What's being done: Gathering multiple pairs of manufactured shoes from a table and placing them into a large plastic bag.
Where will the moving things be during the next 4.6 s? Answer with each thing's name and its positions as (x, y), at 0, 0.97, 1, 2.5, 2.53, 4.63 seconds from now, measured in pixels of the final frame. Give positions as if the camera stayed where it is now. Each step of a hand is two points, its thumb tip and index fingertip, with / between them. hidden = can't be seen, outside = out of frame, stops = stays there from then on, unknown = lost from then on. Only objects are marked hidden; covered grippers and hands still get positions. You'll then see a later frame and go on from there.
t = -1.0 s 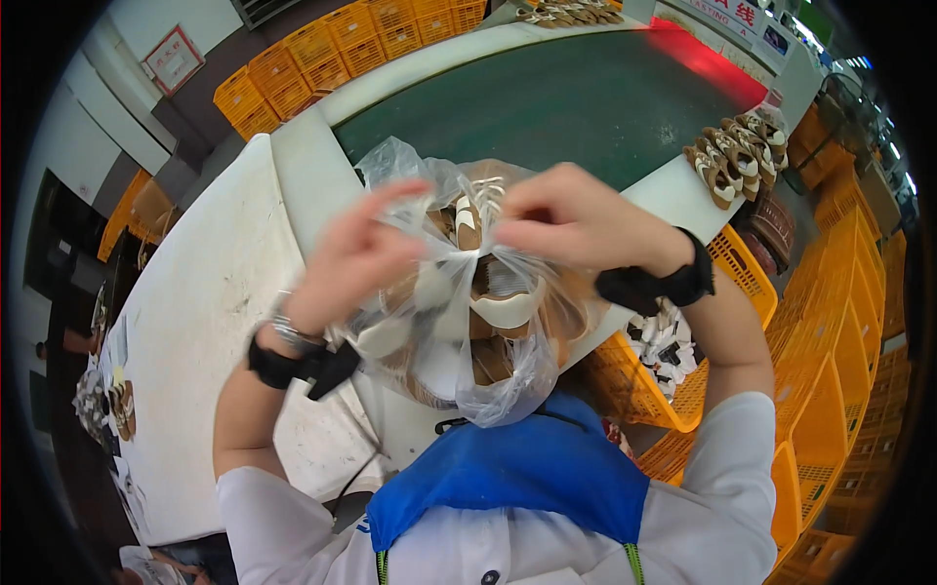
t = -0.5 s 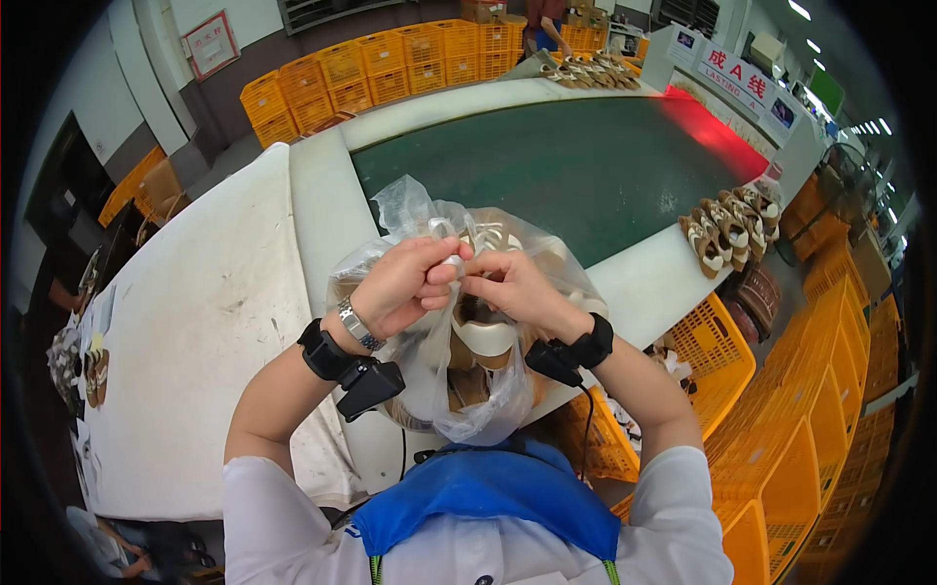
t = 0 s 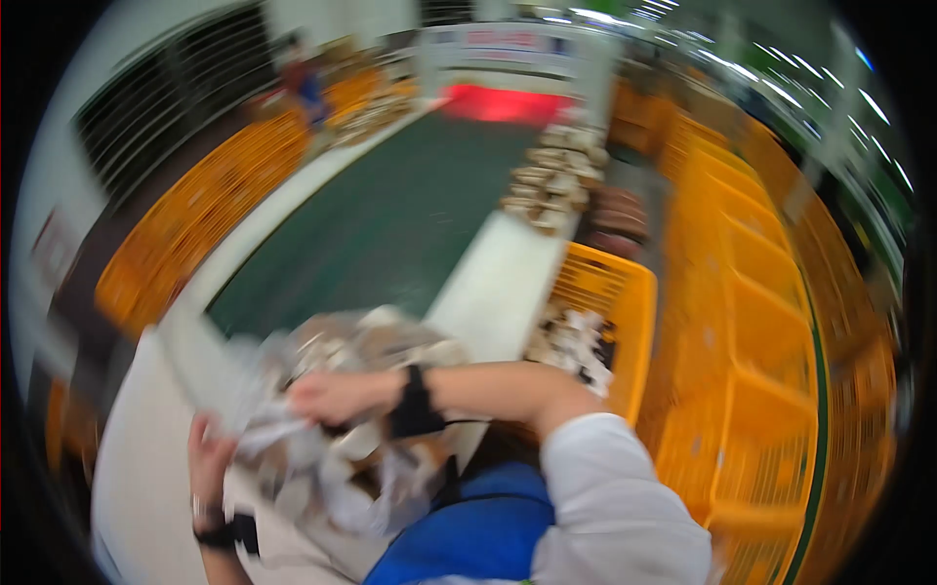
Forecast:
clear plastic bag of shoes: (344, 421) (373, 408) (372, 408) (331, 453) (331, 453) (370, 413)
left hand: (232, 438)/(216, 416) (281, 425)/(274, 412) (284, 428)/(277, 424) (327, 387)/(325, 369) (330, 387)/(333, 372) (300, 458)/(302, 411)
right hand: (295, 408)/(308, 417) (295, 392)/(305, 409) (295, 393)/(304, 408) (335, 385)/(323, 384) (337, 386)/(326, 385) (680, 529)/(688, 521)

